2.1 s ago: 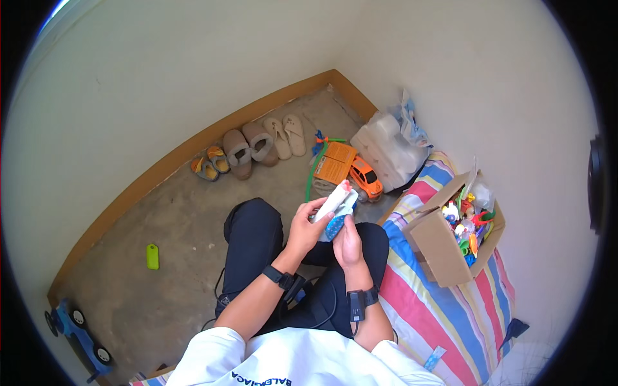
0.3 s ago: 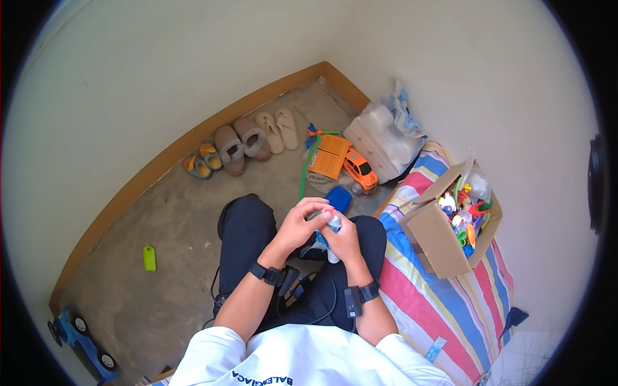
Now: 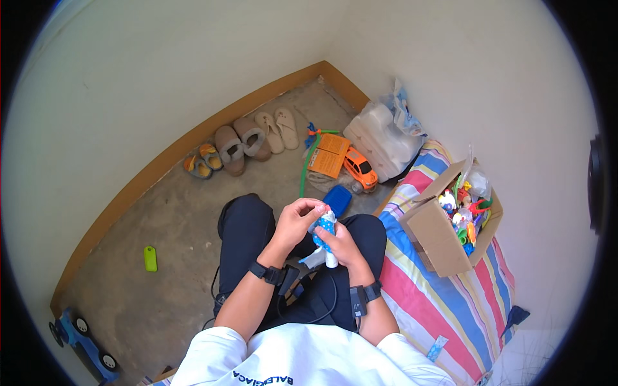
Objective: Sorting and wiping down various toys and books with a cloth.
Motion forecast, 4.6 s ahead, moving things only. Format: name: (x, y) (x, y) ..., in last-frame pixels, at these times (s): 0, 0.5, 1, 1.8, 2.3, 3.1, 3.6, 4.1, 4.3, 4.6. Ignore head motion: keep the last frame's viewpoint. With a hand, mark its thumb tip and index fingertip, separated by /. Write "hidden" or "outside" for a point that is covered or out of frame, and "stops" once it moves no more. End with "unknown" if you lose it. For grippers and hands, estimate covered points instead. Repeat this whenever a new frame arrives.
white tube toy with pink tip: (329, 236) (324, 226) (315, 219) (304, 215) (397, 205) (484, 221) (484, 225) stops
blue dotted and white cloth: (323, 233) (325, 242) (324, 254) (319, 245) (397, 244) (487, 231) (481, 228) (333, 159) (333, 144) (339, 136)
left hand: (322, 208)/(324, 207) (316, 204)/(320, 206) (305, 196)/(306, 196) (291, 193)/(296, 196) (317, 210)/(320, 206) (321, 220)/(324, 219) (322, 225)/(325, 225) (305, 221)/(307, 220) (305, 207)/(307, 207) (316, 186)/(316, 187)
right hand: (318, 228)/(314, 224) (324, 233)/(317, 231) (318, 248)/(315, 241) (313, 234)/(308, 228) (403, 237)/(398, 230) (490, 224)/(484, 225) (493, 231)/(491, 220) (362, 156)/(334, 138) (360, 145)/(331, 125) (358, 147)/(336, 128)

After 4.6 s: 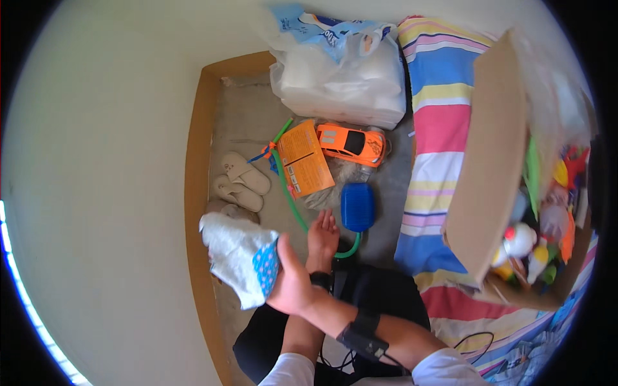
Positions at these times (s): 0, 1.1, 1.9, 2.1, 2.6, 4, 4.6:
blue dotted and white cloth: (242, 258) (263, 255) (359, 325) (356, 297) (291, 338) (240, 337) (228, 339)
orange printed book: (305, 160) (230, 196) (318, 292) (323, 269) (272, 336) (260, 351) (256, 338)
left hand: (321, 218)/(325, 210) (245, 244)/(239, 222) (306, 320)/(307, 313) (300, 319)/(273, 303) (281, 361)/(285, 341) (279, 380)/(268, 350) (290, 367)/(264, 347)
right hand: (284, 232)/(236, 233) (319, 226)/(258, 222) (366, 317)/(327, 295) (337, 298)/(331, 276) (306, 350)/(282, 335) (263, 349)/(239, 334) (247, 350)/(215, 338)

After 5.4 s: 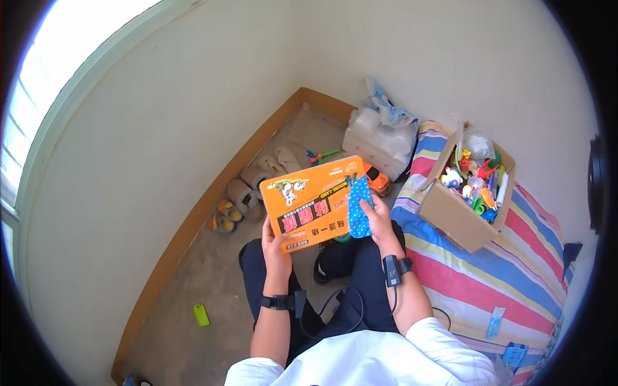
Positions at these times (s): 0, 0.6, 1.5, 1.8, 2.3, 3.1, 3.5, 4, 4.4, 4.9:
blue dotted and white cloth: (358, 207) (320, 237) (301, 237) (298, 243) (287, 245) (278, 214) (274, 242) (299, 227) (312, 234) (322, 252)
orange printed book: (315, 204) (303, 219) (286, 222) (285, 228) (285, 224) (297, 228) (290, 223) (283, 227) (283, 225) (286, 215)
left hand: (286, 237)/(275, 213) (278, 237)/(293, 221) (257, 231)/(286, 212) (267, 235)/(291, 218) (269, 234)/(291, 219) (279, 230)/(303, 215) (273, 235)/(284, 216) (269, 236)/(289, 218) stops
right hand: (362, 200)/(359, 199) (328, 249)/(319, 243) (304, 259)/(294, 233) (308, 245)/(304, 227) (304, 243)/(290, 223) (284, 214)/(279, 188) (281, 254)/(272, 226) (300, 220)/(302, 198) (313, 229)/(319, 211) (319, 237)/(321, 227)

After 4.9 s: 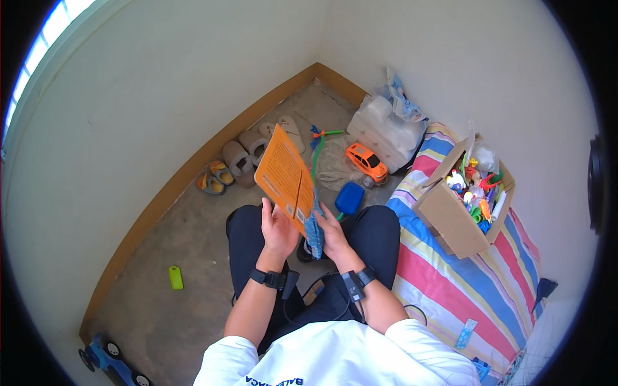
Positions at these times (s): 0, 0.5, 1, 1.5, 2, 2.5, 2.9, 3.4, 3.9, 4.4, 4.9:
blue dotted and white cloth: (315, 229) (323, 221) (327, 222) (321, 224) (315, 223) (311, 214) (315, 208) (309, 199) (316, 181) (323, 153) (334, 204)
orange printed book: (287, 183) (283, 185) (288, 184) (288, 186) (291, 191) (309, 185) (315, 186) (318, 190) (318, 193) (325, 204) (307, 191)
left hand: (266, 198)/(293, 185) (240, 205)/(265, 182) (273, 199)/(275, 188) (269, 197)/(269, 187) (276, 200)/(297, 191) (286, 211)/(305, 196) (291, 216)/(311, 200) (298, 224)/(313, 205) (297, 234)/(312, 202) (308, 248)/(316, 201) (283, 239)/(295, 207)
right hand: (316, 213)/(317, 203) (331, 208)/(329, 200) (344, 206)/(325, 203) (329, 212)/(318, 211) (321, 227)/(316, 217) (321, 217)/(323, 194) (322, 208)/(329, 186) (311, 214)/(307, 189) (321, 197)/(323, 170) (327, 168)/(331, 143) (339, 187)/(330, 188)

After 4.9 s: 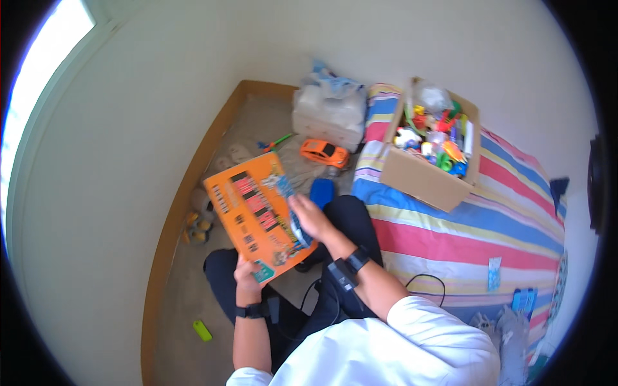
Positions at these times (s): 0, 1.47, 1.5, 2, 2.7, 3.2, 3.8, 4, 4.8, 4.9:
blue dotted and white cloth: (295, 215) (455, 158) (457, 161) (425, 206) (261, 185) (247, 158) (255, 155) (260, 158) (283, 213) (287, 220)
orange printed book: (259, 217) (438, 124) (440, 126) (431, 127) stops
small pink toy: hidden hidden hidden hidden hidden hidden (269, 188) (256, 195) (259, 229) (269, 228)
left hand: (256, 268)/(257, 234) (408, 158)/(408, 141) (409, 158)/(410, 143) (387, 160)/(393, 144) (271, 226)/(271, 224) (269, 214)/(268, 207) (273, 195)/(270, 189) (259, 195)/(258, 196) (270, 229)/(270, 226) (278, 226)/(279, 224)
right hand: (291, 198)/(286, 202) (454, 157)/(458, 147) (457, 157)/(462, 146) (460, 200)/(451, 195) (271, 171)/(248, 178) (255, 167)/(242, 168) (264, 161)/(252, 162) (268, 158)/(255, 159) (299, 192)/(275, 193) (300, 202)/(277, 202)

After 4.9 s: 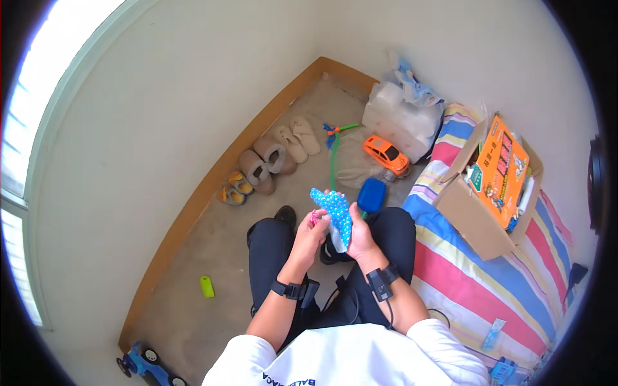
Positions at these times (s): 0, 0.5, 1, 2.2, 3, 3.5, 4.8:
blue dotted and white cloth: (335, 214) (322, 222) (328, 220) (341, 221) (336, 227) (339, 229) (340, 232)
small pink toy: (315, 217) (308, 219) (332, 231) (324, 213) stops
left hand: (325, 218)/(326, 216) (322, 217)/(320, 220) (338, 236)/(334, 225) (320, 218)/(321, 206) (325, 220)/(321, 207) (325, 217)/(321, 211) (328, 223)/(327, 216)
right hand: (354, 201)/(331, 193) (337, 210)/(329, 203) (342, 206)/(328, 208) (353, 205)/(333, 202) (337, 216)/(333, 211) stops

